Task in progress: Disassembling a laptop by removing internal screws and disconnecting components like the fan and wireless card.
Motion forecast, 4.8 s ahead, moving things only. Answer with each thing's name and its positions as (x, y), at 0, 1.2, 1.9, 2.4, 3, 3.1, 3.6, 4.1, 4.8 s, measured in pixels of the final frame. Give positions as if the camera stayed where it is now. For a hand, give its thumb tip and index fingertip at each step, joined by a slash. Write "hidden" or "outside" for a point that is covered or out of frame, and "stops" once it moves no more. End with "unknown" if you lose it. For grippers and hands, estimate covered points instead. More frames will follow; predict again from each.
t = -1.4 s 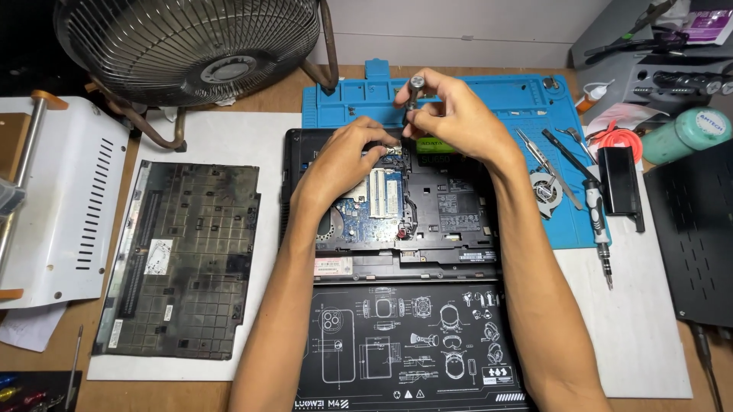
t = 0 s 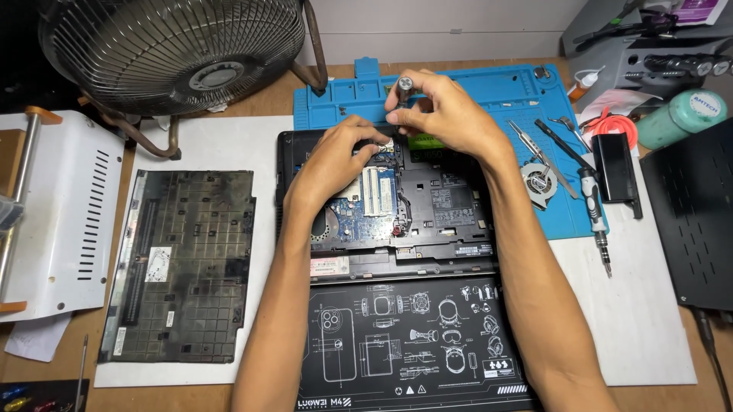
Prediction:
black screwdriver with silver cap: (402, 101) (401, 101) (401, 98) (426, 77) (443, 72) (445, 71) (472, 93) (493, 103) (493, 103)
left hand: (374, 146)/(390, 141) (376, 147)/(390, 140) (394, 145)/(389, 146) (346, 120)/(348, 123) (345, 112)/(333, 119) (334, 112)/(330, 116) (395, 304)/(414, 292) (395, 308)/(398, 282) (387, 260)/(375, 256)
right hand: (383, 117)/(392, 113) (392, 115)/(385, 110) (390, 116)/(387, 108) (415, 90)/(412, 81) (433, 86)/(430, 78) (435, 86)/(429, 78) (464, 102)/(458, 114) (469, 117)/(469, 118) (466, 119)/(466, 121)

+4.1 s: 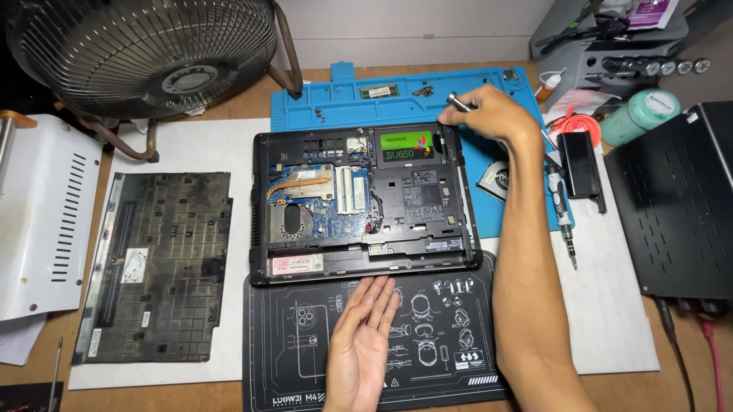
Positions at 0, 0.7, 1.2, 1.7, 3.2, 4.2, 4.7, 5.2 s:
black laptop with exposed internals: (363, 203) (358, 201) (338, 251) (375, 321) (374, 200) (363, 196) stops
black screwdriver with silver cap: (460, 104) (460, 104) (471, 76) (476, 242) (387, 298) (442, 243) (425, 207) (418, 212)
left hand: (363, 302)/(368, 277) (357, 256)/(347, 253) (303, 299)/(299, 292) (282, 326)/(284, 317) (388, 123)/(377, 132) (365, 189)/(371, 185) (381, 261)/(389, 249) (370, 259)/(381, 243)
right hand: (438, 118)/(439, 119) (435, 119)/(436, 121) (435, 83)/(440, 104) (445, 243)/(474, 267) (357, 296)/(340, 287) (435, 248)/(422, 212) (408, 217)/(426, 199) (403, 221)/(445, 197)

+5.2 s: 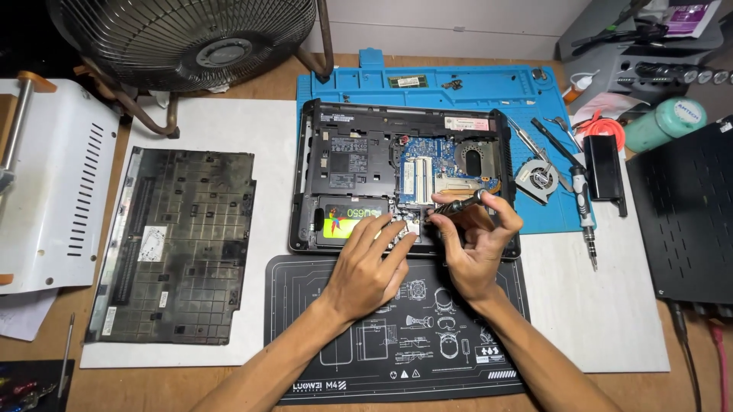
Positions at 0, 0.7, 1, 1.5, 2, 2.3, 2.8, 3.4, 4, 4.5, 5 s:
black screwdriver with silver cap: (456, 206) (454, 212) (454, 216) (459, 220) (459, 222) (450, 221) (443, 221) (436, 222) (437, 222) (445, 212) (443, 214)
left hand: (401, 251)/(413, 236) (306, 194)/(314, 174) (311, 200)/(315, 191) (311, 205)/(312, 200) (374, 233)/(371, 233) (401, 258)/(402, 248) (397, 255)/(404, 242) (395, 253)/(404, 242) (395, 253)/(402, 242) (391, 255)/(403, 243) (368, 241)/(386, 241)
right hand: (438, 214)/(487, 192) (436, 217)/(479, 202) (436, 221)/(480, 210) (439, 225)/(483, 215) (439, 228)/(486, 219) (431, 229)/(472, 216) (421, 229)/(460, 215) (422, 232)/(453, 219) (423, 232)/(453, 219) (436, 225)/(465, 197) (438, 225)/(465, 201)

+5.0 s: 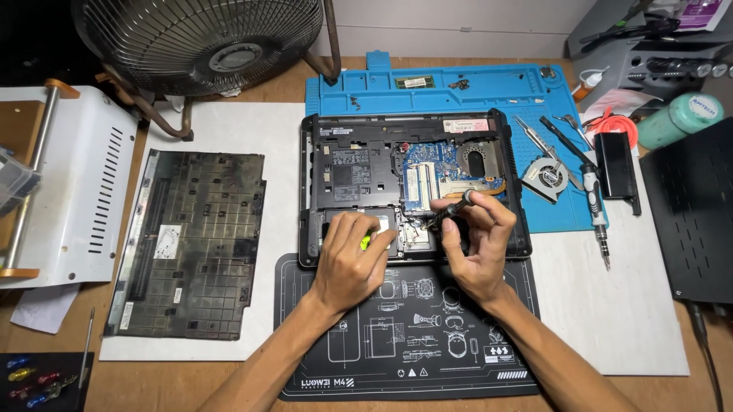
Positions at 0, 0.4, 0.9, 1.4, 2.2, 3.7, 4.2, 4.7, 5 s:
black screwdriver with silver cap: (449, 209) (448, 214) (450, 214) (449, 214) (453, 239) (429, 222) (430, 219) (428, 222) (419, 218)
left hand: (375, 238)/(393, 237) (379, 237)/(391, 233) (384, 240)/(395, 235) (384, 240)/(395, 233) (403, 246)/(403, 227) (379, 230)/(388, 231) (385, 231)/(395, 238) (394, 234)/(404, 237) (394, 231)/(402, 240)
right hand: (445, 221)/(471, 196) (437, 226)/(471, 206) (438, 226)/(470, 205) (439, 226)/(469, 204) (437, 245)/(493, 245) (423, 231)/(449, 221) (422, 228)/(450, 214) (417, 232)/(446, 217) (412, 232)/(425, 215)

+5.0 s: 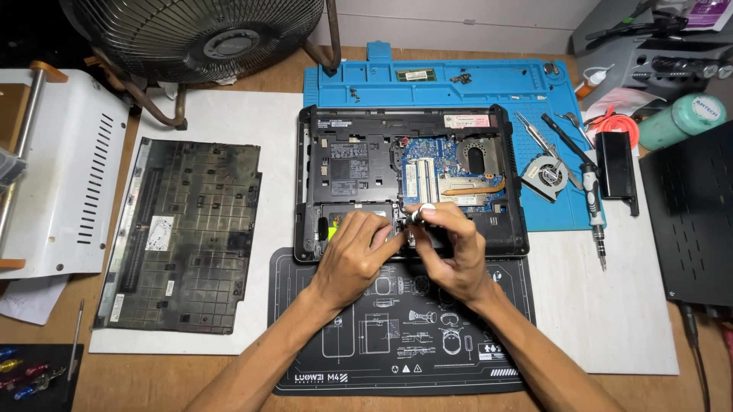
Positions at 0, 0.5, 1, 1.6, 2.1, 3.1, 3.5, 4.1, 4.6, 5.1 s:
black screwdriver with silver cap: (418, 216) (421, 217) (417, 217) (419, 213) stops
left hand: (393, 229)/(400, 237) (390, 229)/(400, 237) (389, 229)/(397, 240) (388, 230)/(397, 239) (376, 227)/(391, 227) (378, 228)/(395, 223) (381, 229)/(396, 223) (384, 227)/(398, 224) (388, 232)/(399, 240) (389, 233)/(402, 238)
right hand: (411, 230)/(425, 213) (413, 229)/(438, 210) (408, 230)/(428, 211) (411, 224)/(433, 197) (414, 222)/(438, 189) (415, 224)/(439, 189) (419, 220)/(443, 184) (421, 219)/(448, 187) (415, 224)/(441, 196) (421, 224)/(443, 192)

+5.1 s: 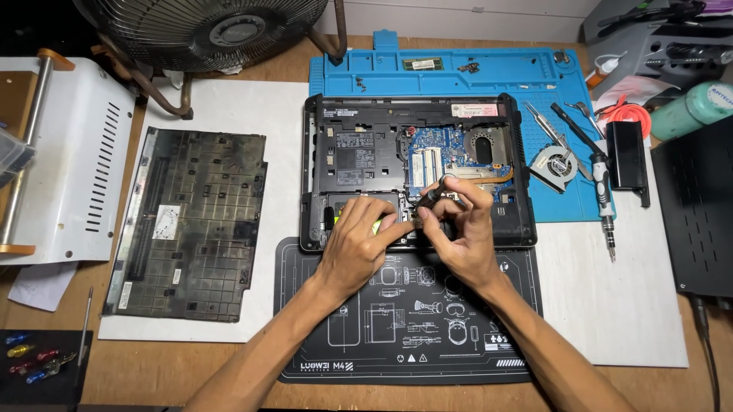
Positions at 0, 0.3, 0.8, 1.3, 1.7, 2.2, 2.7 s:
black screwdriver with silver cap: (432, 198) (443, 188) (447, 191) (445, 193) (452, 215) (459, 225) (460, 226)
left hand: (396, 221)/(410, 228) (395, 221)/(409, 229) (394, 214)/(404, 210) (397, 218)/(406, 214) (394, 176)/(408, 175) (436, 82)/(444, 77) (426, 75)/(439, 78)
right hand: (429, 214)/(451, 181) (440, 204)/(474, 166) (443, 207)/(485, 170) (438, 210)/(484, 174) (438, 220)/(490, 214) (439, 230)/(480, 235) (438, 228)/(481, 233)

